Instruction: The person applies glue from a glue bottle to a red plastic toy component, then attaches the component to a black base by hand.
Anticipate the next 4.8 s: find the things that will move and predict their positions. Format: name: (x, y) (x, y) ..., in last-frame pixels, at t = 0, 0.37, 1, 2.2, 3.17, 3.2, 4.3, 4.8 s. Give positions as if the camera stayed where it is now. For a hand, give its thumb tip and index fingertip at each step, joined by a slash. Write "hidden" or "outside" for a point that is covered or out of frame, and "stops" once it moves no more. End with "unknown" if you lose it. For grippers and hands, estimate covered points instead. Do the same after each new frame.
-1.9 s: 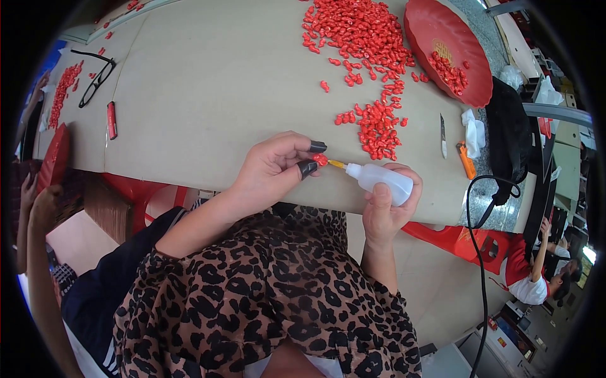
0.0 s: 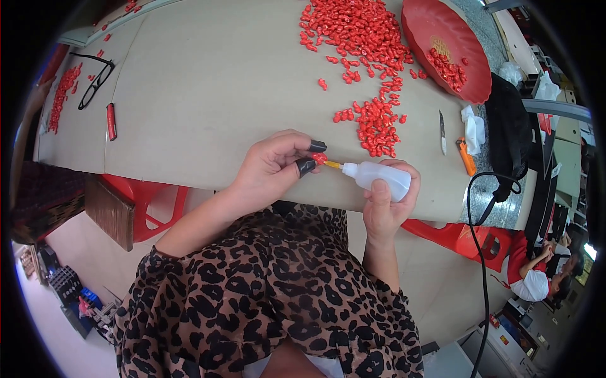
right hand: (376, 182)/(394, 169) (376, 182)/(394, 168) (391, 176)/(401, 165) (380, 177)/(397, 167) stops

